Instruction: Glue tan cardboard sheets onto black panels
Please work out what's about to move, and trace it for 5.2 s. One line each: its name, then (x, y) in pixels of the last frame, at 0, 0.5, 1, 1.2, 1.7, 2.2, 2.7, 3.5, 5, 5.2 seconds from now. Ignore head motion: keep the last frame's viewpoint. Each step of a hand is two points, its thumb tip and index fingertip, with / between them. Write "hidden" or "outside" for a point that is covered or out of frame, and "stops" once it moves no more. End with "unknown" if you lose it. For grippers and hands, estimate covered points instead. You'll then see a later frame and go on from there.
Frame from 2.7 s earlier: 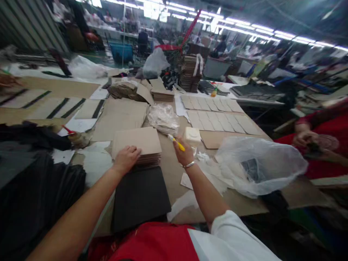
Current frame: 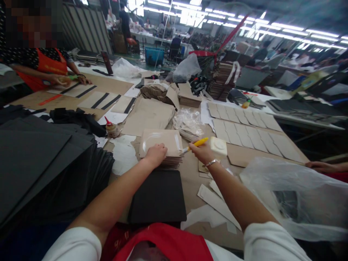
yellow-handled glue brush: hidden (193, 167) (201, 191) (196, 197) (190, 194) (189, 194) (186, 195) (190, 190) (160, 174) (174, 176)
tan cardboard sheet: (161, 142) (151, 139) (162, 183) (161, 195) (158, 191) stops
white paper strip: hidden hidden (111, 210) (111, 210) (111, 210) (111, 210) (111, 210) (111, 210) (140, 198) (146, 198)
left hand: (165, 156)/(165, 153) (150, 154)/(145, 149) (135, 194)/(139, 191) (137, 198)/(137, 201) (138, 190)/(136, 196) (138, 191)/(135, 197) (138, 190)/(135, 196) (140, 196)/(147, 191) (135, 207)/(135, 206) (141, 205)/(141, 206)

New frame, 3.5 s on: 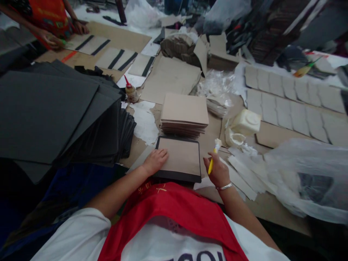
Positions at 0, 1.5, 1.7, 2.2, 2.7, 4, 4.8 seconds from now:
yellow-handled glue brush: (213, 159) (184, 140) (198, 144) (205, 158) (209, 149) (194, 152) (188, 155)
white paper strip: (140, 159) (165, 158) (169, 159) (186, 164) (183, 146) (177, 145) (177, 145)
left hand: (162, 157)/(168, 154) (159, 165)/(159, 164) (163, 164)/(164, 166) (183, 170)/(179, 170) (168, 147)/(166, 150) (182, 159)/(182, 146) (41, 163)/(22, 131)
right hand: (204, 158)/(207, 153) (178, 137)/(178, 141) (192, 140)/(192, 143) (197, 160)/(200, 155) (202, 149)/(204, 147) (192, 155)/(190, 150) (173, 160)/(176, 151)

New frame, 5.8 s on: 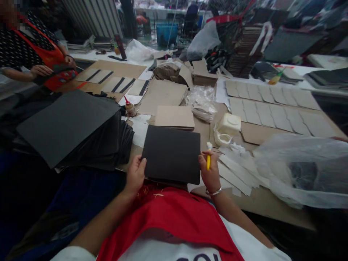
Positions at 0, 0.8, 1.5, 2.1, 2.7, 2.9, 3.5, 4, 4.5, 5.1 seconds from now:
yellow-handled glue brush: (209, 159) (194, 116) (198, 100) (213, 129) (200, 125) (198, 126) (208, 160) (200, 154) (197, 155) (197, 155)
tan cardboard sheet: (175, 116) (175, 116) (175, 116) (175, 116) (158, 86) (163, 104) (176, 154) (172, 156) stops
black panel: (172, 154) (171, 174) stops
left hand: (142, 158)/(142, 157) (176, 141)/(176, 131) (181, 128)/(180, 124) (179, 129)/(178, 124) (154, 97)/(155, 93) unknown
right hand: (198, 157)/(202, 153) (192, 113)/(188, 116) (193, 97)/(193, 101) (207, 128)/(205, 126) (194, 126)/(194, 125) (189, 125)/(192, 124) (197, 159)/(203, 158) (191, 154)/(195, 154) stops

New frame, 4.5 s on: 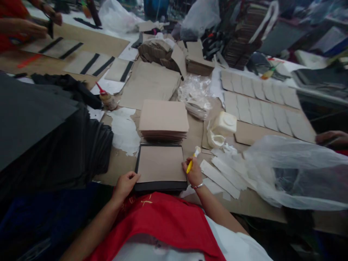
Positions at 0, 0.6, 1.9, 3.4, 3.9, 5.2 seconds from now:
yellow-handled glue brush: (192, 162) (191, 161) (161, 148) (214, 178) (222, 173) (188, 161)
white paper strip: hidden hidden hidden (198, 174) (199, 170) (167, 169)
left hand: (141, 174)/(138, 181) (142, 173)/(138, 179) (149, 176)/(155, 171) (195, 179)/(194, 170) (186, 164)/(187, 169) (155, 167)/(152, 169)
right hand: (185, 163)/(189, 161) (184, 163)/(187, 160) (155, 145)/(157, 147) (208, 178)/(206, 176) (216, 171)/(216, 168) (184, 167)/(181, 162)

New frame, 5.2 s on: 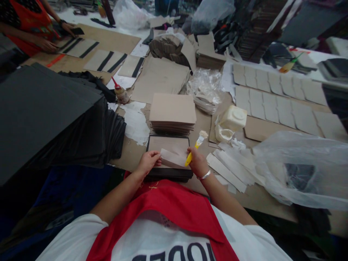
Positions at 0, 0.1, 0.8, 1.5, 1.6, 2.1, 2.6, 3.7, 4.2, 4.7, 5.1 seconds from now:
yellow-handled glue brush: (194, 151) (201, 151) (171, 152) (179, 162) (181, 161) (196, 148) (196, 144) (195, 140) (193, 139) (196, 140) (185, 148)
white paper strip: (173, 157) (172, 158) (160, 156) (162, 157) (164, 157) (170, 147) (173, 140) (170, 140) stops
left hand: (162, 154)/(160, 156) (155, 154)/(153, 155) (150, 155)/(150, 156) (150, 155)/(149, 147) (151, 155)/(153, 150) (155, 146)/(155, 146) (160, 141)/(157, 132) (153, 139)/(152, 142) (153, 138)/(151, 141) (153, 138)/(150, 136) (177, 156)/(176, 144)
right hand: (190, 156)/(187, 151) (197, 156)/(195, 153) (165, 150)/(166, 154) (169, 168)/(172, 164) (171, 168)/(173, 163) (188, 150)/(191, 145) (188, 147)/(191, 142) (186, 140)/(190, 138) (185, 140)/(189, 137) (188, 140)/(193, 137) (183, 151)/(180, 146)

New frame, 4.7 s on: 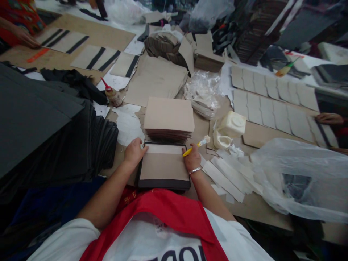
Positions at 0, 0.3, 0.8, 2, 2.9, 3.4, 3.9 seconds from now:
yellow-handled glue brush: (194, 149) (182, 158) (187, 158) (199, 187) (218, 157) (165, 98) (209, 96)
black panel: (30, 120) (30, 120) (6, 131) (143, 170) (166, 169) stops
left hand: (147, 147)/(144, 145) (173, 167)/(172, 153) (37, 205)/(46, 185) (76, 198)/(77, 176) (151, 164)/(150, 153) (180, 141)/(178, 125) (178, 137)/(180, 128)
right hand: (185, 149)/(190, 145) (180, 161)/(177, 156) (176, 166)/(177, 153) (187, 187)/(192, 176) (213, 152)/(211, 144) (157, 99)/(159, 104) (201, 97)/(201, 98)

